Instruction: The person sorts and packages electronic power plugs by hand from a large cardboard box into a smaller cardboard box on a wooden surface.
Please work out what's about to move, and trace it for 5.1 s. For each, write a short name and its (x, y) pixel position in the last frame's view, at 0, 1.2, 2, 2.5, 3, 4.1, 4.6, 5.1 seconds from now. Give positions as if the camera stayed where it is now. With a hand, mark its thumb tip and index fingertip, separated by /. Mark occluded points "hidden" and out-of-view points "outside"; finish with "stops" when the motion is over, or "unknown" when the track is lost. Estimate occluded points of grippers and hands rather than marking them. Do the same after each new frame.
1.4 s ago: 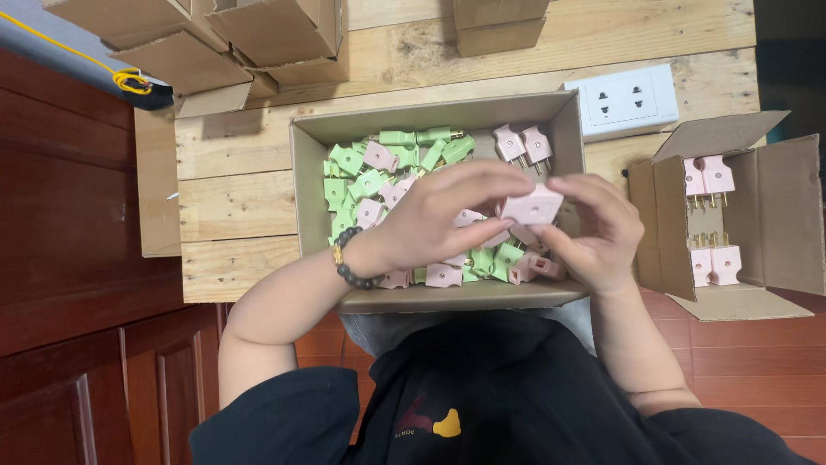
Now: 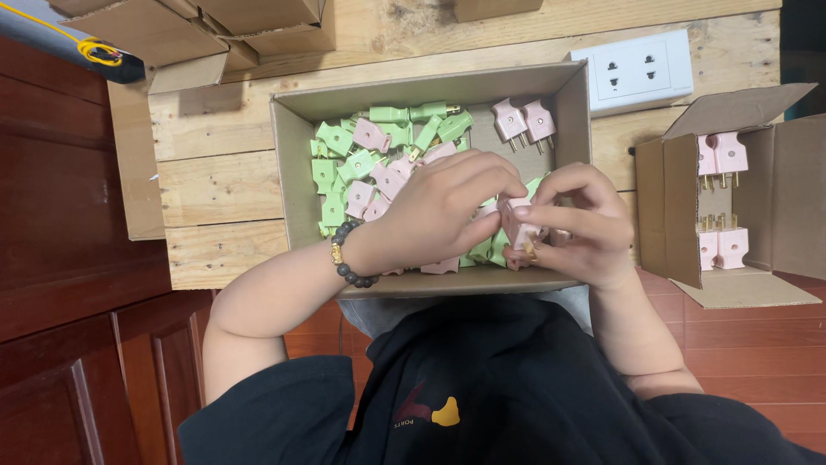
pink power plug: (519, 223) (522, 207) (527, 210) (524, 207) (536, 208) (545, 198) (539, 203) (528, 214)
left hand: (501, 208)/(520, 197) (519, 223)/(536, 202) (527, 243)/(520, 183) (510, 208)/(525, 184) (523, 239)/(520, 184) (516, 216)/(524, 172) (494, 209)/(517, 207) (506, 202)/(526, 184)
right hand: (503, 247)/(518, 213) (511, 212)/(530, 165) (546, 229)/(550, 187) (531, 231)/(558, 200) (552, 233)/(569, 190) (554, 215)/(584, 182) (548, 205)/(560, 185) (513, 241)/(538, 220)

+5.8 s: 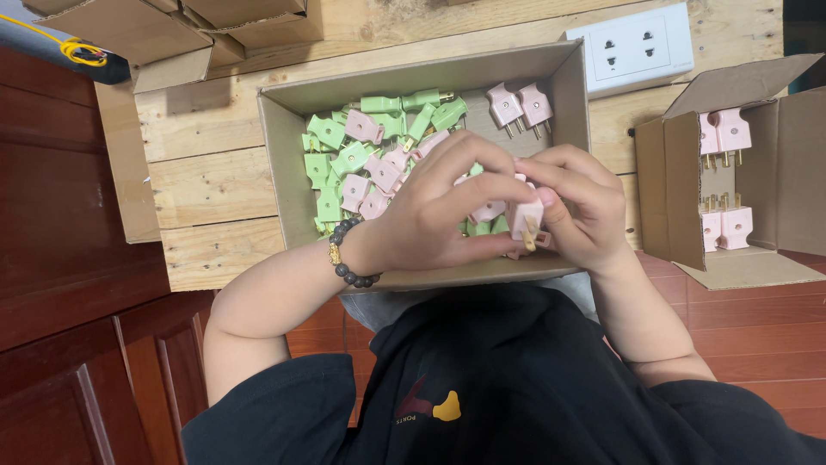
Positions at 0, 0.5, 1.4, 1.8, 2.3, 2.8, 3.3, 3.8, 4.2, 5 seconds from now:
pink power plug: (527, 214) (502, 206) (619, 65) hidden hidden hidden hidden hidden outside (731, 260)
left hand: (534, 239)/(535, 197) (532, 229)/(529, 179) (618, 83)/(581, 84) (629, 12)/(628, 27) (598, 40)/(610, 51) (666, 11)/(684, 30) (663, 15)/(681, 24) (651, 33)/(657, 17) (688, 28)/outside (680, 274)/(713, 242)
right hand: (539, 184)/(515, 164) (534, 222)/(544, 186) (641, 108)/(626, 90) (606, 114)/(617, 73) (599, 122)/(635, 70) (595, 128)/(636, 70) (586, 132)/(623, 82) (596, 122)/(637, 67) (604, 117)/(647, 65) (714, 284)/(728, 255)

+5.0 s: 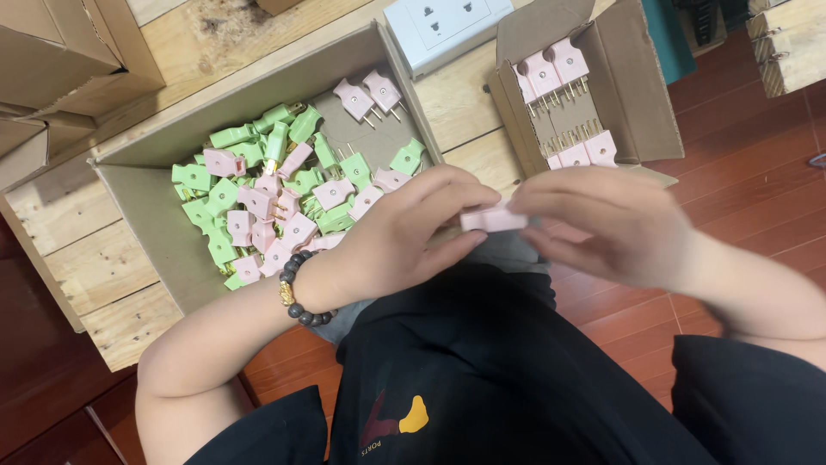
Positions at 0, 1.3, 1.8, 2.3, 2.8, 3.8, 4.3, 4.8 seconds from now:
pink power plug: (493, 220) (553, 122) (546, 119) (546, 120) (555, 142) stops
small cardboard box with pink plugs: (577, 103) (577, 103) (577, 103) (577, 103) (577, 103) (571, 132) (556, 144) (557, 141)
left hand: (481, 239)/(493, 203) (435, 207)/(446, 197) (435, 210)/(446, 203) (436, 213)/(448, 210) (395, 259)/(431, 223) (440, 213)/(442, 166) (501, 220)/(505, 138) (524, 251)/(553, 152)
right hand: (519, 236)/(513, 209) (600, 136)/(568, 117) (573, 140)/(553, 131) (576, 153)/(551, 132) unknown

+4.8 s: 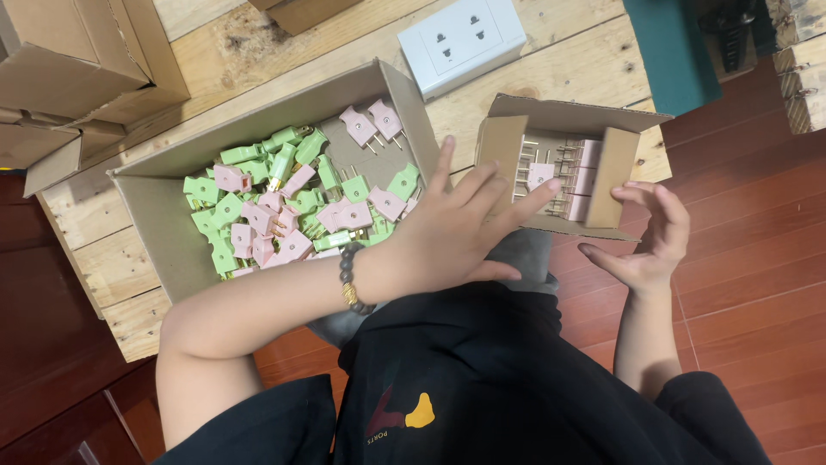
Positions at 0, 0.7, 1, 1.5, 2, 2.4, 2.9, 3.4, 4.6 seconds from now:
small cardboard box with pink plugs: (561, 171) (563, 173) (561, 167) (559, 172) (586, 188) outside outside outside outside
pink power plug: (357, 125) (357, 125) (357, 125) (357, 125) (357, 125) (357, 125) (357, 125) (357, 125) (367, 139)
left hand: (520, 280)/(550, 187) (498, 158)/(585, 131) (523, 213)/(535, 162) (521, 196)/(531, 167) (449, 262)/(452, 261) (276, 348)/(278, 331) (226, 343)/(232, 330) (244, 329)/(249, 319) (353, 158)/(362, 141)
right hand: (581, 244)/(661, 190) (593, 200)/(679, 127) (582, 235)/(593, 181) (613, 198)/(602, 190) (637, 235)/(669, 199) outside outside outside (386, 296)/(381, 285)

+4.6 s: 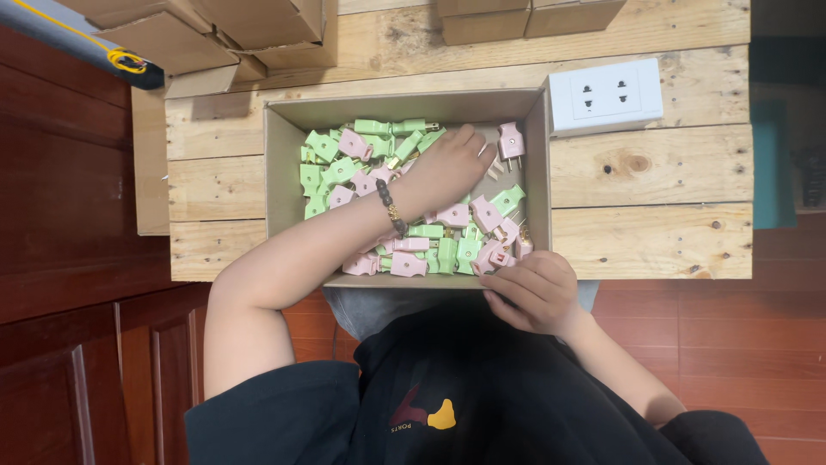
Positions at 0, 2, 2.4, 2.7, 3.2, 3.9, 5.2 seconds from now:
empty small cardboard box: (262, 21) hidden (722, 244) (752, 216) (737, 198) stops
white power socket: (605, 97) (605, 97) (605, 97) (605, 97) (605, 97) (614, 139) (577, 179)
left hand: (475, 164)/(488, 152) (522, 238)/(533, 229) (525, 225)/(538, 224) (522, 230)/(541, 227) (518, 222)/(537, 214) (516, 220)/(529, 211) (506, 205)/(499, 210)

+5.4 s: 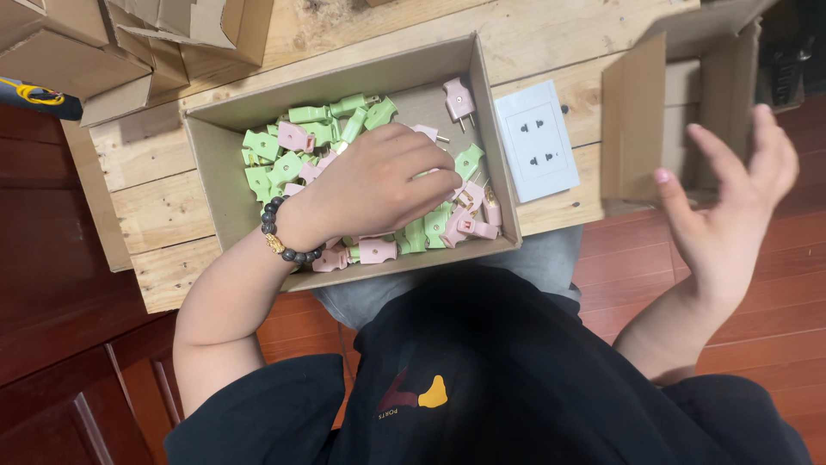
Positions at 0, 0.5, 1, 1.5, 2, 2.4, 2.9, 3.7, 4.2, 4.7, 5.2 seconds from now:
empty small cardboard box: (684, 116) (637, 119) stops
pink power plug: (425, 133) (428, 136) (430, 137) (438, 153) (438, 174) (439, 175) (434, 175) (434, 168) (444, 181) (432, 164) (441, 173)
left hand: (451, 178)/(444, 183) (438, 142)/(442, 137) (410, 134)/(412, 128) (411, 166)/(406, 140) (407, 171)/(409, 149) (428, 215)/(401, 169) (417, 165)/(419, 144) (411, 181)/(415, 144) (431, 199)/(431, 160) (424, 179)/(417, 137) (431, 210)/(409, 149)
right hand: (658, 168)/(692, 131) (616, 231)/(620, 203) (419, 189)/(416, 132) (448, 178)/(485, 91) (454, 195)/(468, 156) (470, 193)/(468, 143) (440, 198)/(451, 158) (441, 188)/(476, 144) (417, 199)/(443, 142) (452, 186)/(475, 129) (458, 194)/(470, 148)

